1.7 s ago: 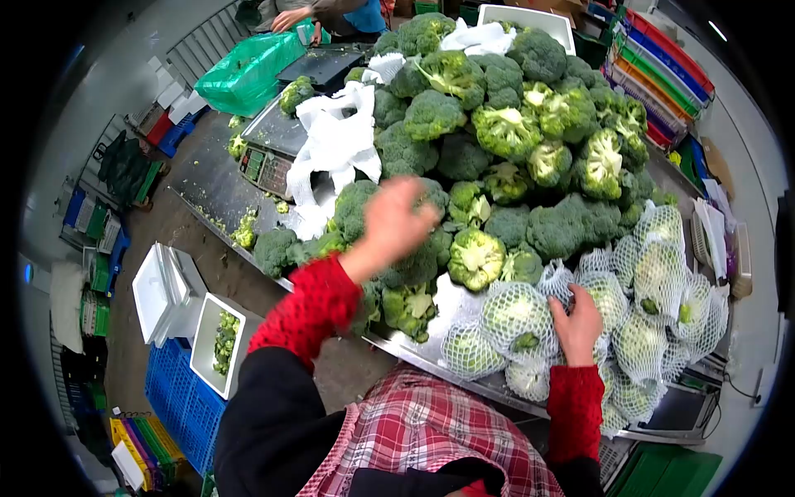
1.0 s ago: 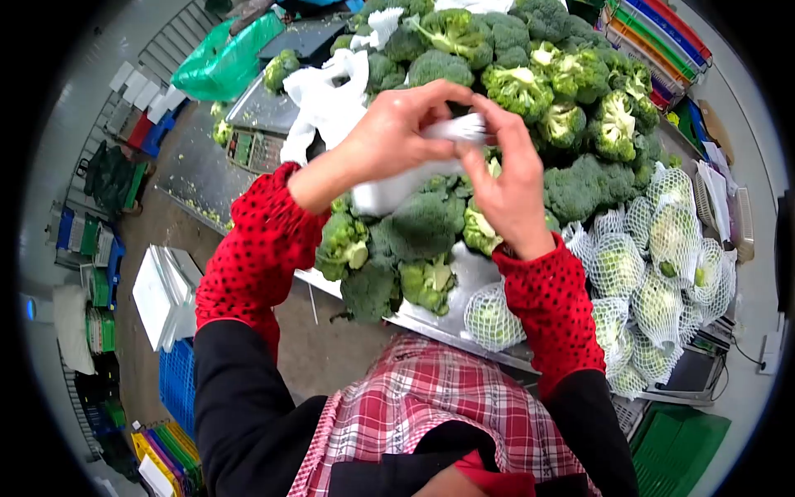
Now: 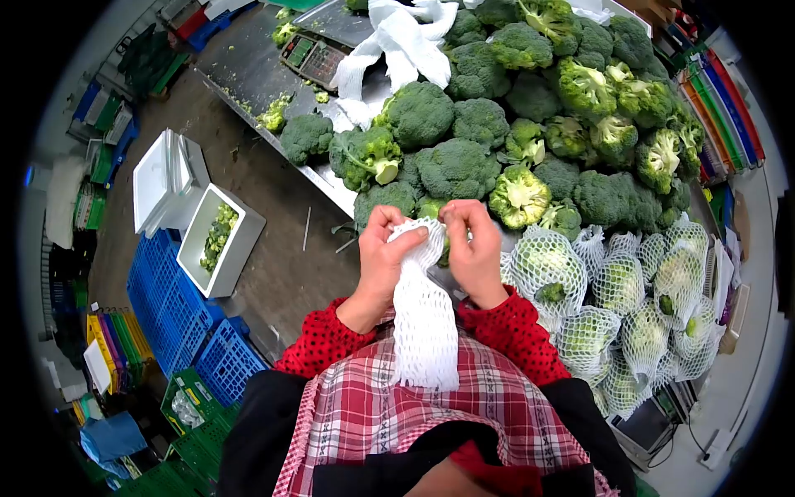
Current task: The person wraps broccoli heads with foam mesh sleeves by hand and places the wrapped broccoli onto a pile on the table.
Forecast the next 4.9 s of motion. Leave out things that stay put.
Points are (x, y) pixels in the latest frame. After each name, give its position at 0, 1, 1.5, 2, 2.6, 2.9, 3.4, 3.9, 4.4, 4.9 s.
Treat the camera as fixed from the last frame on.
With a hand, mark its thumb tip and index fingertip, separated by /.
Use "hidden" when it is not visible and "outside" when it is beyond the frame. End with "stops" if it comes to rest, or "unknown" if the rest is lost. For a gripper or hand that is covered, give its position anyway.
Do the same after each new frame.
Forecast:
white foam mesh sleeve: (424, 311) (468, 311) (455, 180) (505, 310) (613, 296) stops
broccoli head: (455, 170) (455, 170) (455, 185) (507, 311) (613, 297) stops
white foam mesh sleeve: hidden hidden hidden hidden (395, 66) (350, 69) (364, 176) (409, 304) (416, 200) (423, 110)
left hand: (422, 229)/(404, 226) (426, 299)/(440, 293) (428, 155)/(430, 155) (501, 236)/(511, 249) (505, 212)/(500, 198) (345, 117)/(363, 107) (362, 150)/(378, 121) (373, 239)/(380, 242) (375, 193)/(390, 179) (426, 90)/(440, 79)
right hand: (446, 215)/(452, 214) (516, 261)/(498, 244) (502, 187)/(497, 178) (552, 284)/(537, 272) (589, 320)/(558, 312) (455, 193)/(453, 186) (406, 130)/(405, 117) (431, 290)/(415, 276) (429, 193)/(433, 184) (451, 144)/(436, 134)

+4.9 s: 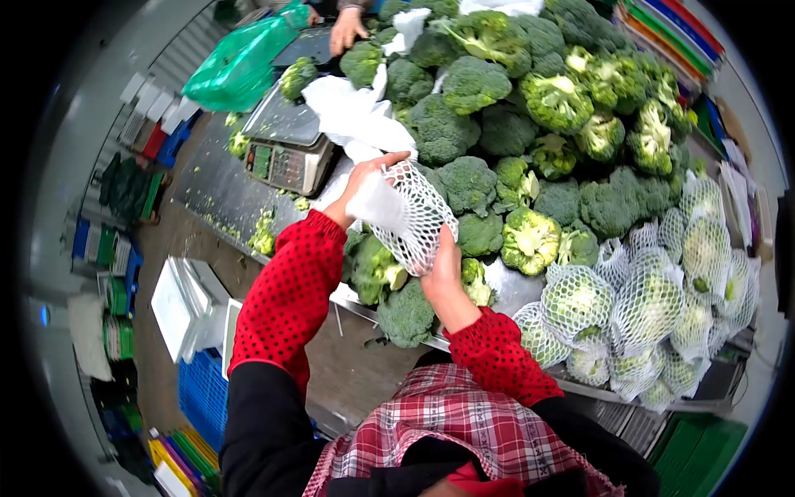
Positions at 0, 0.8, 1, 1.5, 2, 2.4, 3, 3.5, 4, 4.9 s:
white foam mesh sleeve: (404, 211) (464, 289) (489, 341) (533, 385) (686, 252) (651, 222) (685, 222) (680, 233) stops
broccoli head: (416, 205) (463, 259) (483, 323) (521, 379) (682, 247) (648, 221) (685, 222) (680, 233) stops
white foam mesh sleeve: hidden hidden hidden hidden hidden hidden hidden (429, 165) (410, 348) (360, 331)
left hand: (397, 176)/(406, 157) (387, 190)/(443, 210) (434, 260)/(464, 267) (513, 334)/(532, 336) (677, 293)/(674, 298) (651, 213)/(627, 188) (668, 246)/(663, 237) (441, 131)/(438, 127) (389, 321)/(382, 301) (318, 361)/(319, 334)
right hand: (444, 226)/(426, 218) (554, 246)/(521, 245) (556, 285)/(542, 286) (557, 394)/(563, 366) (721, 337)/(725, 326) (670, 213)/(677, 193) (676, 258)/(690, 231) (489, 219)/(486, 175) (415, 314)/(413, 304) (341, 278)/(343, 263)

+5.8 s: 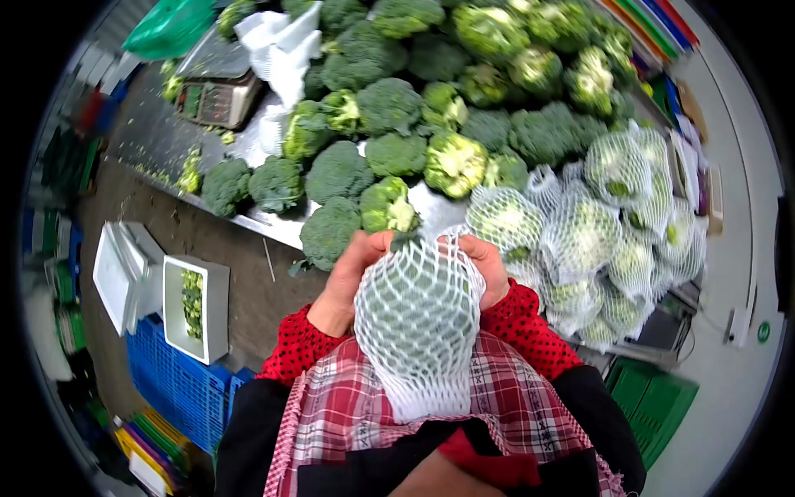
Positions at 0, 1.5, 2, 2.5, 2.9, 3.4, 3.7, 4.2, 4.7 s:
white foam mesh sleeve: (419, 323) (424, 197) (436, 205) (440, 214) (442, 201) (455, 200) (452, 195) (496, 186) (686, 261)
broccoli head: (419, 296) (422, 216) (436, 198) (442, 209) (441, 202) (450, 204) (444, 209) (487, 194) (684, 263)
left hand: (382, 233)/(399, 251) (394, 217)/(412, 215) (431, 190)/(431, 164) (435, 188)/(427, 179) (427, 145)/(429, 148) (466, 165)/(455, 160) (439, 192)/(432, 168) (458, 184)/(476, 157) (658, 304)/(678, 243)
right hand: (454, 243)/(434, 242) (451, 226)/(440, 224) (437, 246)/(437, 240) (470, 217)/(472, 193) (479, 177)/(473, 160) (465, 176)/(460, 167) (476, 206)/(475, 181) (481, 236)/(527, 189) (679, 268)/(702, 270)

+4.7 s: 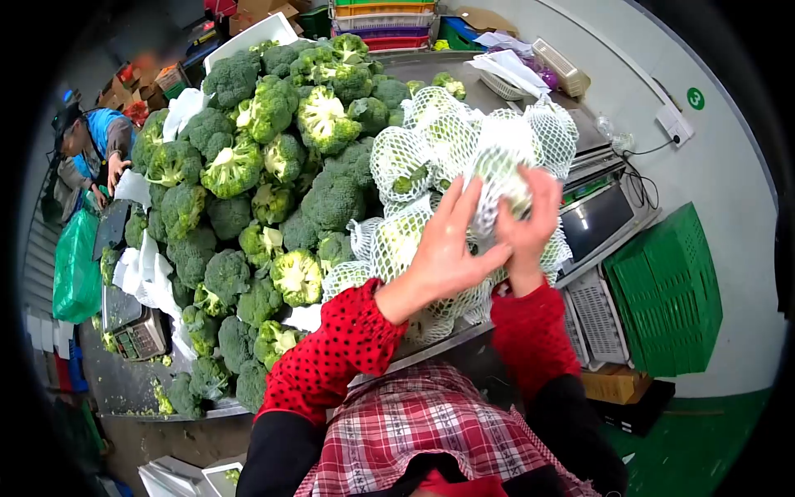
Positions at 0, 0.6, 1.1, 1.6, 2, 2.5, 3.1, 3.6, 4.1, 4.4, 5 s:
white foam mesh sleeve: (501, 180) (502, 182) (488, 223) (460, 204) (472, 211) stops
broccoli head: (501, 184) (502, 182) (488, 223) (460, 204) (472, 211) stops
white foam mesh sleeve: hidden (172, 372) (179, 338) (178, 351) (271, 427) (308, 423) (288, 419) (291, 420) (361, 398) (387, 348) (364, 201)
broccoli head: (252, 385) (252, 385) (252, 385) (252, 385) (252, 385) (252, 385) (252, 385) (286, 417) (360, 398) (387, 348) (366, 205)
left hand: (501, 249)/(471, 179) (210, 366)/(195, 361) (194, 352)/(177, 344) (169, 345)/(166, 341) (247, 408)/(252, 400) (279, 428)/(281, 426) (275, 442)/(269, 431) (261, 456)/(262, 425) (296, 405)/(319, 382) (328, 334)/(363, 314) (181, 330)/(169, 308)
right hand: (502, 192)/(523, 168) (500, 213)/(521, 190) (494, 254)/(527, 231) (457, 231)/(480, 188) (275, 411)/(263, 397) (268, 384)/(272, 392) (277, 388)/(270, 387) (251, 387)/(247, 391) (375, 358)/(357, 372) (421, 356)/(416, 300) (292, 246)/(278, 198)

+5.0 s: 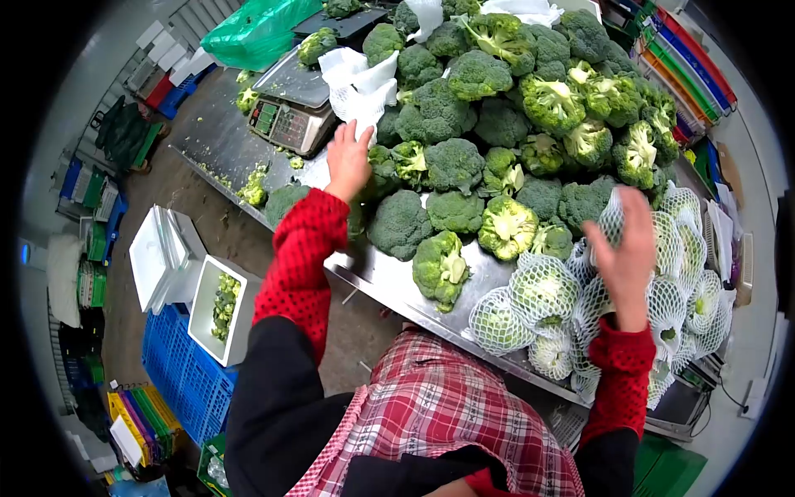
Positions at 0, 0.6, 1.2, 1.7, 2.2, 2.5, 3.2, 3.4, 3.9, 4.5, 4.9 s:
white foam mesh sleeve: (360, 112) (411, 290) (448, 322) (459, 274) (471, 374) (482, 359) (690, 254) (691, 256) stops
broccoli head: (440, 268) (440, 268) (440, 268) (457, 278) (473, 357) (482, 363) (690, 260) stops
white foam mesh sleeve: hidden hidden hidden hidden hidden hidden (373, 109) (373, 94) (375, 255) (400, 296) (353, 295)
left hand: (359, 156)/(369, 129) (415, 209)/(424, 191) (423, 318)/(440, 309) (418, 293)/(433, 290) (423, 330)/(434, 335) (461, 340)/(473, 323) (613, 232)/(607, 200) (379, 133)/(372, 106) (383, 207)/(388, 201) (380, 286)/(386, 284) (355, 306)/(365, 294)
right hand: (590, 225)/(622, 188) (436, 223)/(440, 205) (434, 280)/(424, 284) (446, 237)/(458, 243) (504, 308)/(493, 312) (506, 359)/(490, 349) (709, 289)/(715, 278) (724, 296)/(736, 292) (405, 255)/(390, 213) (422, 258)/(398, 263) (371, 244)/(363, 240)

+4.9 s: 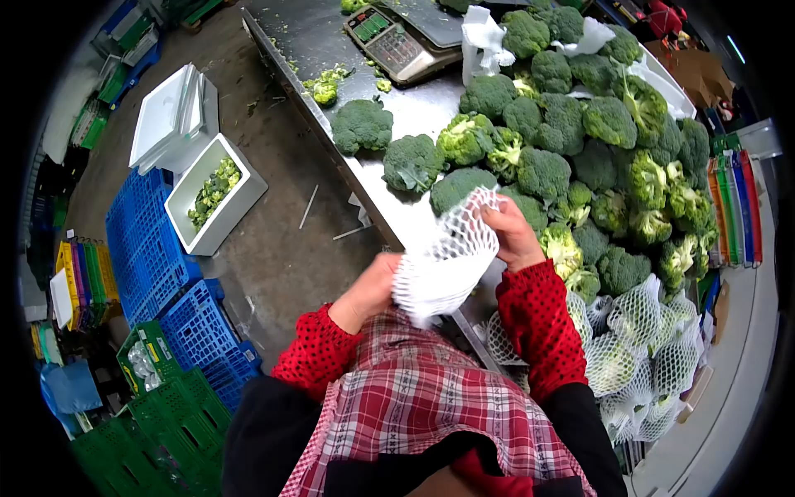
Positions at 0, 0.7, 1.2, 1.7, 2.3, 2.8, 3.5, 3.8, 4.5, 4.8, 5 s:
white foam mesh sleeve: (447, 258) (430, 200) (472, 314) (499, 252) (502, 266) stops
broccoli head: (412, 164) (430, 196) (468, 320) (498, 256) (502, 271) stops
white foam mesh sleeve: (359, 209) (359, 209) (359, 209) (359, 209) (359, 209) (368, 202) (298, 286) (332, 292) (337, 209) (353, 137) (364, 127)
left hand: (416, 264)/(429, 256) (381, 187)/(386, 176) (451, 291)/(463, 295) (470, 268)/(477, 269) (385, 314)/(385, 312) (328, 293)/(325, 288) (301, 257)/(305, 251) (335, 238)/(343, 220) (335, 223)/(345, 216) (321, 137)/(322, 120) (328, 127)/(333, 114)
right hand: (480, 214)/(469, 205) (471, 145)/(453, 145) (510, 316)/(493, 304) (487, 322)/(483, 313) (365, 286)/(365, 272) (369, 225)/(372, 222) (320, 247)/(325, 236) (349, 235)/(353, 225) (383, 193)/(366, 178) (403, 135)/(412, 113) (398, 117)/(391, 114)

